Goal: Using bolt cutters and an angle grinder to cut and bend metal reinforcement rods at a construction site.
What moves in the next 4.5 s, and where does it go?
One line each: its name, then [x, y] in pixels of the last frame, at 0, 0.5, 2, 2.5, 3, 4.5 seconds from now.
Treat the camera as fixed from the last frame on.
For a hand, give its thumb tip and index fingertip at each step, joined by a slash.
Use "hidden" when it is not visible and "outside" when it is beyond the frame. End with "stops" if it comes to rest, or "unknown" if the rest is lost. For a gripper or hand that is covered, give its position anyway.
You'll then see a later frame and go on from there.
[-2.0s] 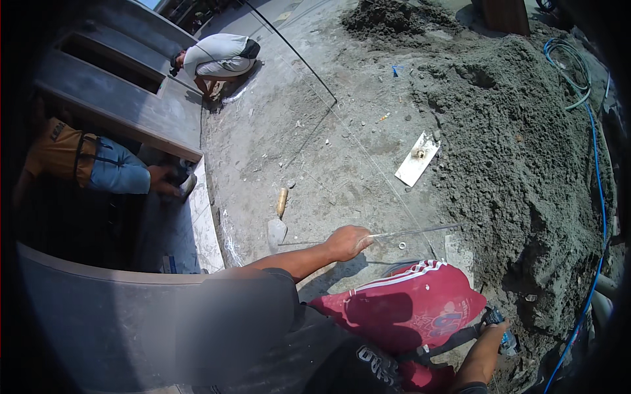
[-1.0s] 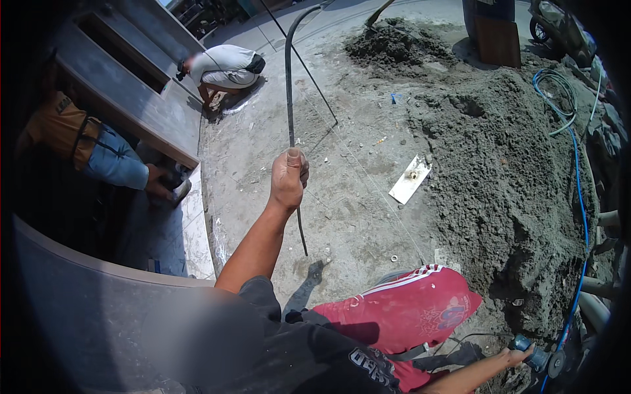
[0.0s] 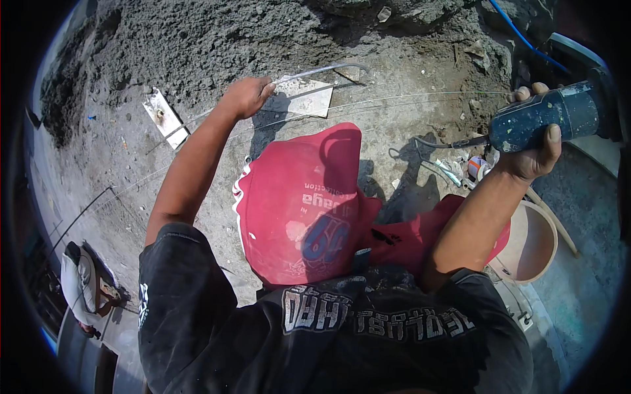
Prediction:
metal rod with a hooked end: [268, 85] [293, 78] [265, 90] [254, 95] [200, 138] [200, 138]
blue corded angle grinder: [554, 116] [551, 152] [545, 119] [538, 97] [518, 48] outside
left hand: [274, 87]/[264, 91] [296, 80]/[287, 83] [289, 82]/[289, 79] [235, 102]/[228, 96] [243, 130]/[240, 128] unknown
right hand: [555, 133]/[551, 88] [551, 168]/[550, 126] [541, 138]/[530, 91] [540, 118]/[528, 67] [515, 55]/[493, 30] outside

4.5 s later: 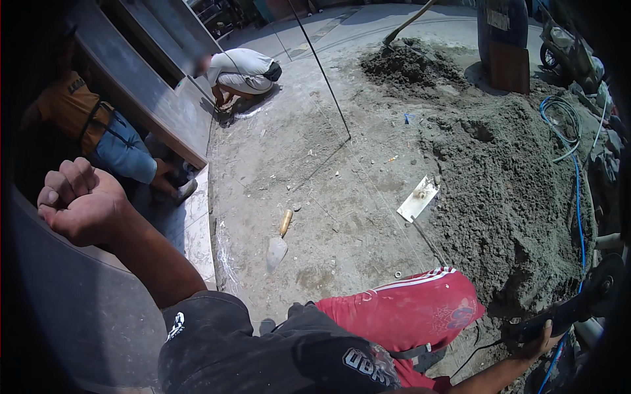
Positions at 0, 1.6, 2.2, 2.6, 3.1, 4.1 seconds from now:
metal rod with a hooked end: [436, 253] [436, 253] [436, 253] [436, 253] [436, 253] [479, 319]
blue corded angle grinder: [562, 315] [530, 308] [467, 366] [472, 365] [477, 362] outside
left hand: [43, 196]/[63, 199] [493, 329]/[506, 323] [436, 362]/[445, 367] [442, 361]/[444, 366] [442, 361]/[448, 367] [475, 315]/[474, 309]
right hand: [550, 324]/[562, 307] [527, 321]/[518, 318] [473, 382]/[473, 366] [480, 377]/[478, 358] [478, 357]/[482, 355] outside

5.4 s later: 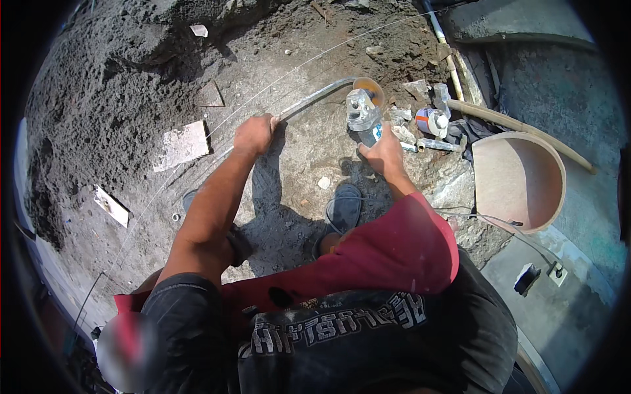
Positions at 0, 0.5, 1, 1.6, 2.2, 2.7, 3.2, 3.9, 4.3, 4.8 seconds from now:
blue corded angle grinder: [367, 122] [378, 124] [365, 114] [360, 114] stops
right hand: [362, 146]/[382, 127] [366, 143]/[385, 126] [361, 135]/[379, 116] [356, 136]/[373, 117] stops

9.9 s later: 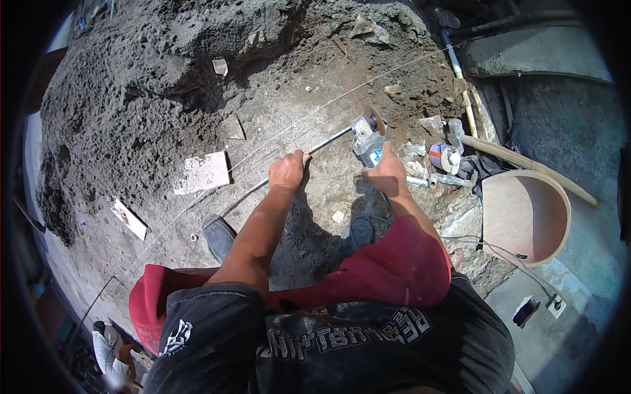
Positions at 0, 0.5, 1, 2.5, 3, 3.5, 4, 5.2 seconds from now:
blue corded angle grinder: [370, 148] [369, 147] [369, 148] [384, 162] [385, 165] [384, 160] [388, 164] [371, 165]
right hand: [367, 172]/[385, 152] [367, 170]/[384, 152] [366, 172]/[385, 155] [375, 186]/[396, 169] [377, 187]/[401, 165] [377, 184]/[398, 164] [379, 187]/[400, 167] [368, 188]/[385, 169]

